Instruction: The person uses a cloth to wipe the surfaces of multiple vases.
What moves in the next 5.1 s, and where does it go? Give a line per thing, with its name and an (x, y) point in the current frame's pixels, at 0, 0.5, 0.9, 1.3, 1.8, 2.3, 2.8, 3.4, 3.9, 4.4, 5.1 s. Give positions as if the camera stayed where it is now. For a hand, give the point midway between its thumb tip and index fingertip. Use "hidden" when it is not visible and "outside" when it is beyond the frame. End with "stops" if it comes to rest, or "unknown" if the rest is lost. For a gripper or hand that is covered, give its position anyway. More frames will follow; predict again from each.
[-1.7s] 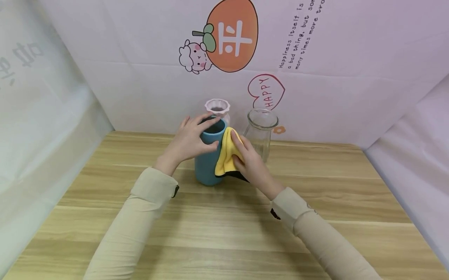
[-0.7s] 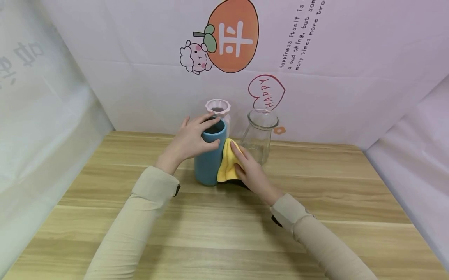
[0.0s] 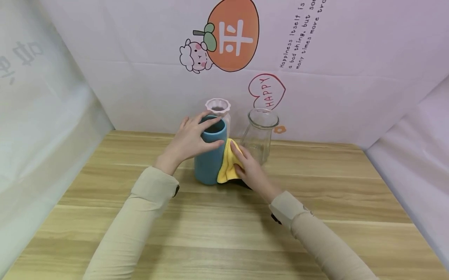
yellow cloth with black edge: (230, 164) (233, 170) (228, 153) (225, 158) (236, 172) (231, 164) (227, 153) (234, 172) (227, 159) (226, 158) (229, 168)
right hand: (237, 153) (238, 159) (236, 144) (232, 147) (239, 162) (238, 154) (234, 143) (238, 163) (234, 148) (233, 147) (235, 159)

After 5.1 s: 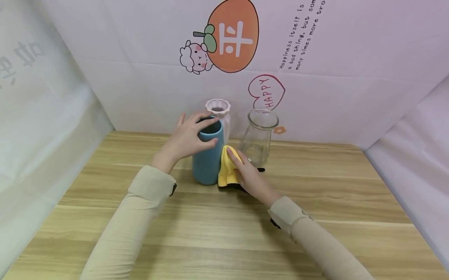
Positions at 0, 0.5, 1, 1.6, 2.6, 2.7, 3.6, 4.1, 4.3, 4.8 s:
yellow cloth with black edge: (229, 168) (226, 156) (230, 171) (227, 162) (231, 170) (229, 170) (223, 158) (227, 169) (224, 160) (221, 155)
right hand: (235, 159) (232, 146) (236, 161) (233, 152) (235, 160) (234, 159) (230, 147) (233, 157) (231, 150) (228, 144)

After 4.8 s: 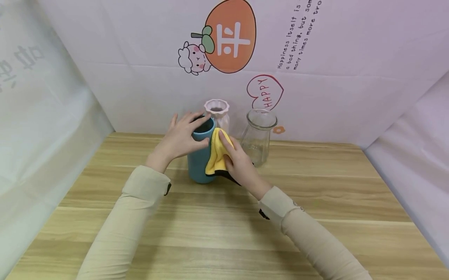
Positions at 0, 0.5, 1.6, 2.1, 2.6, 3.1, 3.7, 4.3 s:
yellow cloth with black edge: (220, 155) (226, 170) (221, 162) (221, 162) (219, 158) (225, 169) (220, 150) (227, 173)
right hand: (227, 144) (231, 159) (228, 152) (230, 152) (226, 148) (231, 159) (228, 139) (232, 162)

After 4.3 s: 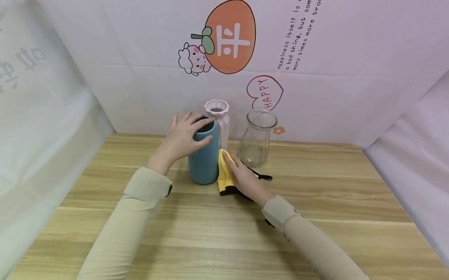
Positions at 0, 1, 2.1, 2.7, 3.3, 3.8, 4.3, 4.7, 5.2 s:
blue ceramic vase: (203, 152) (202, 152) (204, 153) (202, 153) (197, 151) (191, 149) (186, 146) (183, 143) (180, 140)
yellow cloth with black edge: (227, 173) (220, 157) (230, 173) (233, 169) (237, 168) (249, 170) (266, 169) (279, 165) (287, 163)
left hand: (217, 128) (216, 130) (217, 131) (216, 130) (209, 126) (202, 123) (197, 120) (192, 118) (189, 115)
right hand: (232, 162) (227, 145) (234, 161) (239, 157) (245, 155) (256, 159) (274, 157) (288, 154) (297, 152)

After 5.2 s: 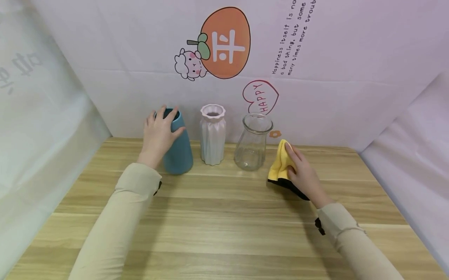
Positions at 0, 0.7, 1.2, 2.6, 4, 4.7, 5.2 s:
left hand: (186, 118) (183, 116) (188, 97) (263, 130) (266, 128) (262, 127) (260, 127)

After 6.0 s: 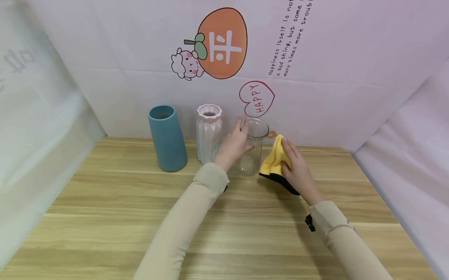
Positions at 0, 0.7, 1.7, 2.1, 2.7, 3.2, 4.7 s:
yellow cloth with black edge: (276, 162) (264, 163) (262, 168) (267, 177) (265, 178) (263, 167) (263, 164)
right hand: (288, 151) (276, 151) (266, 159) (269, 168) (267, 164) (270, 151) (273, 148)

